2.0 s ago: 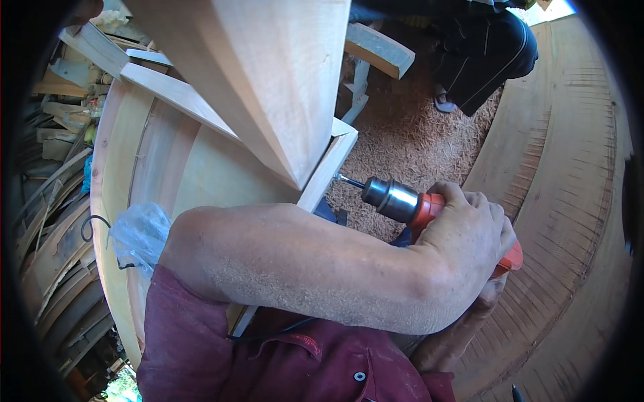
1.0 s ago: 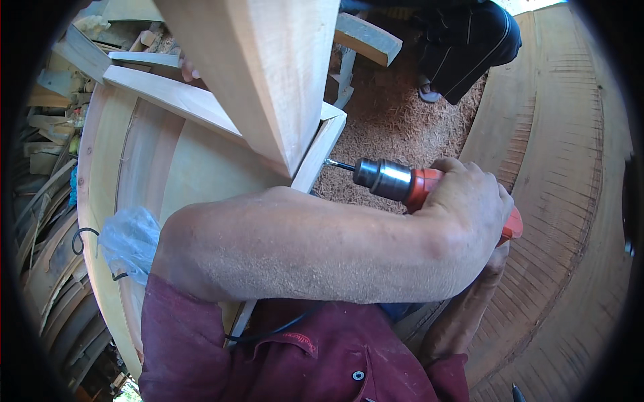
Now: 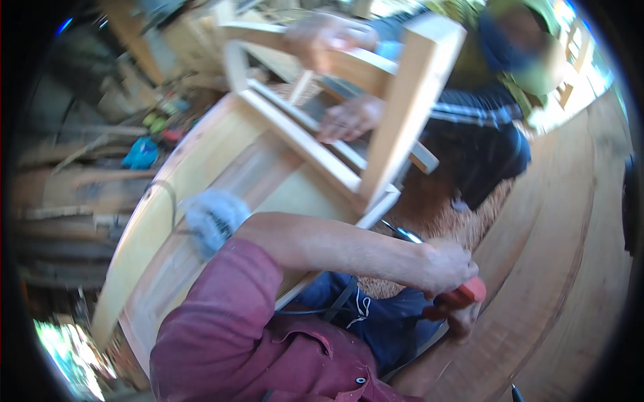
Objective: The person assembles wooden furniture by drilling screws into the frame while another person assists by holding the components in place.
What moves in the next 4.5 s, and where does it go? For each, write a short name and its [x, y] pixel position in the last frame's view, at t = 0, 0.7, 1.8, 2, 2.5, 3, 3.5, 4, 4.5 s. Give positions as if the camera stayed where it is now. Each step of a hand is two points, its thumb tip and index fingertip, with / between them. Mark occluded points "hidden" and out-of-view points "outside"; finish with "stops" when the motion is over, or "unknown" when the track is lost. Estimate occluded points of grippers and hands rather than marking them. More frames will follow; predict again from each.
red electric drill: [458, 289] [262, 267] [435, 273] [425, 287] [408, 309] hidden hidden hidden hidden
clear plastic bag of screws: [214, 219] [229, 236] [456, 280] [470, 259] [430, 284] [316, 332] stops
long narrow plywood strip: [176, 196] [176, 196] [176, 196] [176, 196] [176, 196] [165, 227] [171, 232] [171, 238] [177, 257]
wooden leg frame with crossbars: [342, 90] [342, 90] [342, 90] [342, 90] [342, 90] [328, 69] [350, 68] [342, 74] [349, 84]
left hand: [446, 286]/[456, 269] [223, 246]/[219, 238] [466, 239]/[465, 230] [469, 250]/[470, 244] [454, 293]/[446, 284] [147, 282]/[141, 262] [143, 286]/[137, 263] [144, 300]/[138, 275] [151, 316]/[147, 292]
right hand: [442, 307]/[458, 282] [358, 271]/[349, 233] [454, 265]/[446, 259] [430, 277]/[424, 277] [483, 252]/[485, 249] [375, 116]/[440, 70] [405, 59]/[474, 41] [400, 66]/[477, 43] [399, 62]/[479, 40]

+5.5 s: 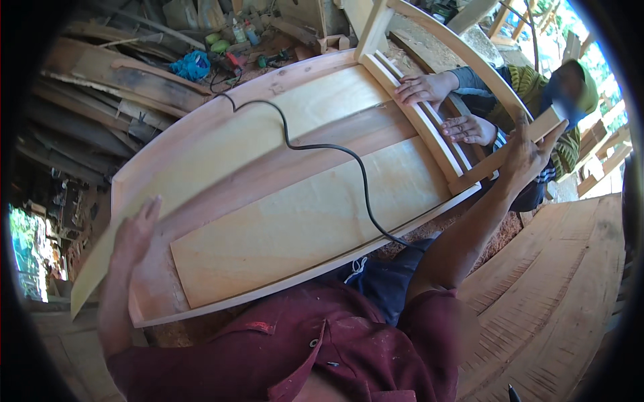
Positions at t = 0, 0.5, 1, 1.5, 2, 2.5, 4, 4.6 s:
long narrow plywood strip: [206, 163] [155, 172] [164, 241] [124, 203] [113, 309] [220, 326] [220, 326] hidden
shorter wide plywood sheet: [314, 221] [314, 221] [314, 221] [314, 221] [314, 221] [314, 221] [175, 249] [196, 232]
wooden leg frame with crossbars: [458, 90] [439, 74] [440, 70] [444, 79] [444, 79] [444, 79] [454, 89] [426, 85]
black power cord: [322, 147] [322, 147] [322, 147] [184, 252] [327, 149] [243, 227] [265, 191] [265, 191]
left hand: [141, 225]/[154, 198] [96, 222]/[100, 207] [91, 266]/[89, 259] [116, 181]/[121, 177] [99, 255]/[108, 273] [154, 291]/[149, 285] [103, 255]/[98, 266] [223, 48]/[220, 39]
right hand: [522, 113]/[555, 123] [511, 105]/[539, 106] [527, 112]/[563, 117] [252, 292]/[235, 269] [414, 195]/[399, 184] [316, 320]/[287, 305] [538, 89]/[555, 102] [468, 127]/[508, 121]

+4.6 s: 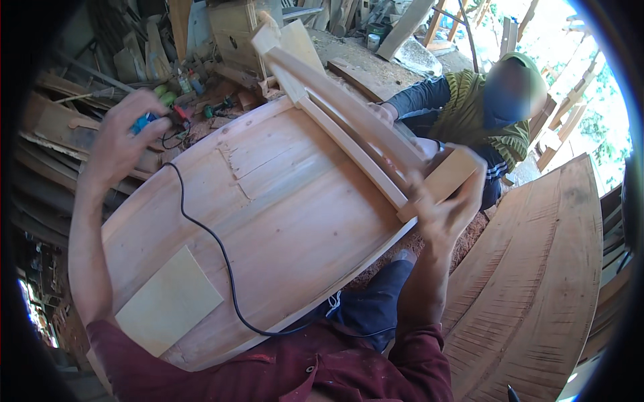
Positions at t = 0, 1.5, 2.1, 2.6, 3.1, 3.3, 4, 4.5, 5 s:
wooden leg frame with crossbars: [362, 126] [315, 186] [302, 183] [375, 166] [416, 152] [404, 150] [435, 132] [403, 118] [415, 124]
left hand: [162, 127]/[158, 116] [269, 114]/[276, 122] [282, 152]/[285, 116] [412, 266]/[411, 203] [508, 168]/[488, 103] [493, 143]/[467, 86] [481, 210]/[486, 91] [497, 142]/[481, 96] [479, 143]/[476, 92]
right hand: [404, 171]/[446, 151] [327, 263]/[332, 245] [381, 289]/[394, 244] [434, 201]/[415, 192] [437, 207]/[411, 193] [442, 212]/[417, 194] [430, 206]/[406, 200] [429, 204]/[407, 205] [436, 210]/[413, 206]

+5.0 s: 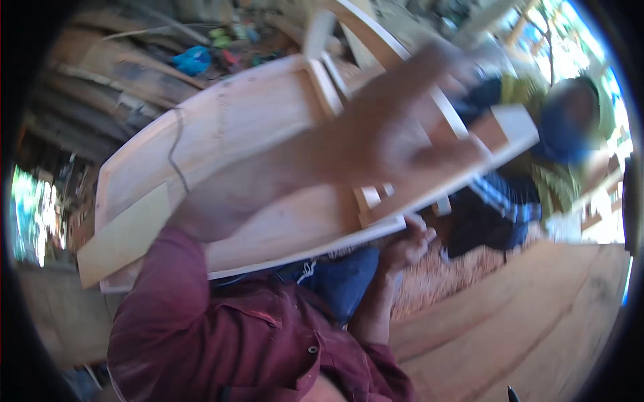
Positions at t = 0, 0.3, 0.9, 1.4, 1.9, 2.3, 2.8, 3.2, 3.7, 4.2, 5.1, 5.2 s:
wooden leg frame with crossbars: [402, 111] [388, 118] [357, 113] [378, 116] [385, 131] [387, 128] [401, 124] [401, 124] [401, 124] [352, 103] [281, 146] [282, 147]
left hand: [473, 162]/[482, 67] [352, 231]/[364, 193] [373, 241]/[380, 203] [367, 240]/[371, 210] [354, 231]/[355, 194] [348, 229]/[346, 210] [353, 208]/[353, 213] [357, 213]/[360, 218] [274, 168]/[280, 172] outside [229, 32]/[234, 28] [228, 35]/[233, 31]
right hand: [427, 232]/[405, 217] [416, 248]/[393, 228] [396, 237]/[375, 228] [370, 230]/[354, 225] [390, 230]/[369, 224] [392, 232]/[371, 226] [384, 230]/[368, 225] [369, 240]/[363, 243] [411, 203]/[434, 187] [391, 155]/[517, 135] [199, 248]/[201, 224] [199, 245]/[198, 223]

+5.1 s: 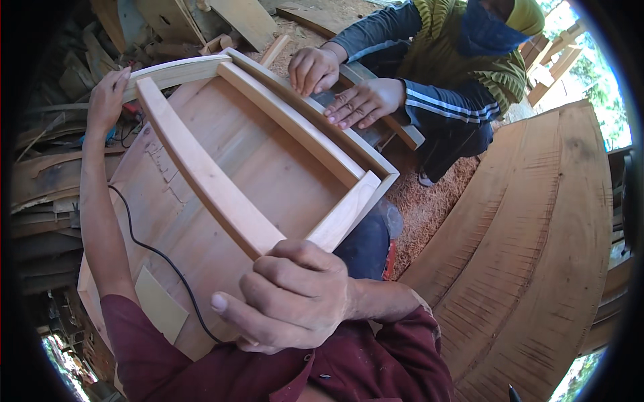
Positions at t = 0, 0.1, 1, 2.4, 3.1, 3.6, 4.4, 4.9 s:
red electric drill: [391, 259] [391, 259] [391, 259] [382, 252] [452, 260] [448, 268] [436, 259] [437, 257]
wooden leg frame with crossbars: [236, 161] [238, 161] [224, 177] [240, 169] stops
black power cord: [166, 261] [166, 261] [166, 261] [237, 350] [232, 328] stops
left hand: [125, 76]/[127, 70] [125, 80]/[128, 73] [127, 105]/[119, 81] [303, 361]/[299, 312] [380, 302]/[378, 280] [416, 185]/[428, 188] [373, 190]/[391, 185] [371, 189]/[390, 185]
right hand: [239, 317]/[227, 294] [236, 314]/[223, 294] [333, 324]/[323, 277] [385, 258]/[380, 257] [438, 274]/[444, 261] [428, 287]/[422, 255] [437, 281]/[437, 252] [435, 279]/[442, 250]

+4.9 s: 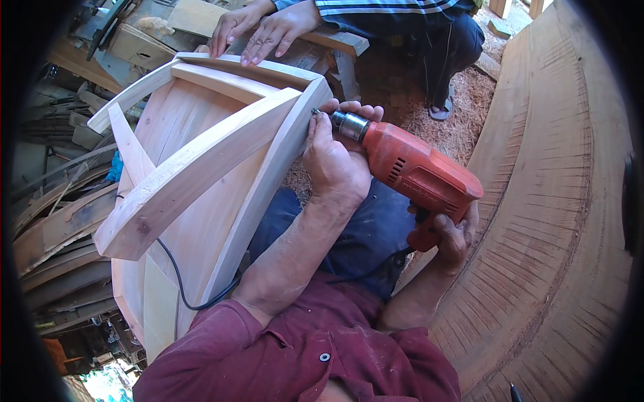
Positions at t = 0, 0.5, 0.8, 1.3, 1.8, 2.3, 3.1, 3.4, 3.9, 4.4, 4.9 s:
red electric drill: [418, 173] [419, 174] [418, 170] [421, 171] [424, 172] [400, 200] [385, 239] [368, 226] [368, 224] [413, 202] [409, 187]
left hand: [317, 114]/[337, 103] [322, 114]/[340, 102] [325, 162]/[342, 147] [263, 228]/[248, 196] [272, 231]/[252, 194] [300, 84]/[348, 71] [397, 289]/[400, 259] [392, 224]/[380, 217] [400, 219]/[389, 212] [384, 118]/[381, 141] [360, 113]/[355, 121]
right hand: [442, 216]/[449, 175] [444, 215]/[448, 177] [446, 210]/[447, 169] [447, 217]/[445, 176] [449, 214]/[447, 171] [431, 236]/[400, 214] [419, 249]/[373, 221] [412, 244]/[363, 213] [409, 246]/[358, 207] [428, 258]/[412, 212] [433, 223]/[430, 189]

